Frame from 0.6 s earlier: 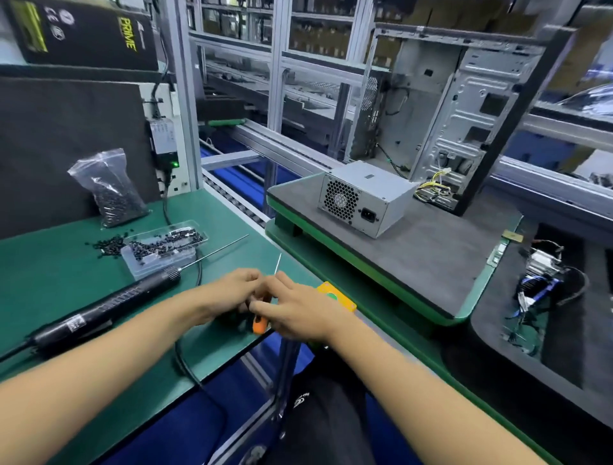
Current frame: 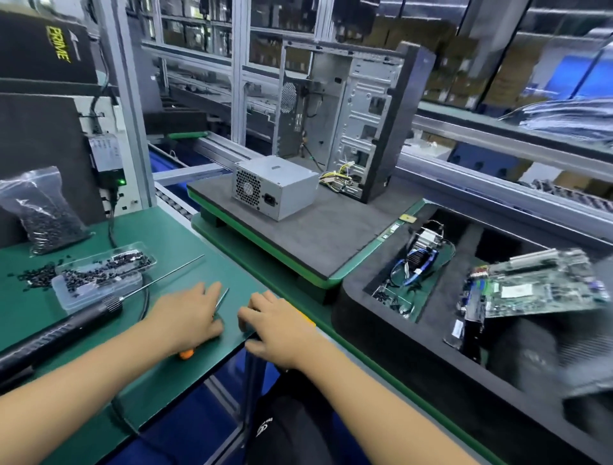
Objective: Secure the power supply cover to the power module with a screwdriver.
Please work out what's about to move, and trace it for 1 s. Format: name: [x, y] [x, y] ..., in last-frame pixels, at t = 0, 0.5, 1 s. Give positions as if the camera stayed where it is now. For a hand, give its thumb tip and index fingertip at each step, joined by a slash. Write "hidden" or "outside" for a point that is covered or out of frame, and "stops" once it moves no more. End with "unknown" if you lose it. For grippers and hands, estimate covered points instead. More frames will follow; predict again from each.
orange-handled screwdriver: [199, 332] [254, 330] [254, 330]
left hand: [224, 316]/[212, 301] [291, 296]/[292, 281] [437, 322]/[443, 311]
right hand: [249, 339]/[247, 322] [298, 312]/[301, 294] [450, 330]/[452, 323]

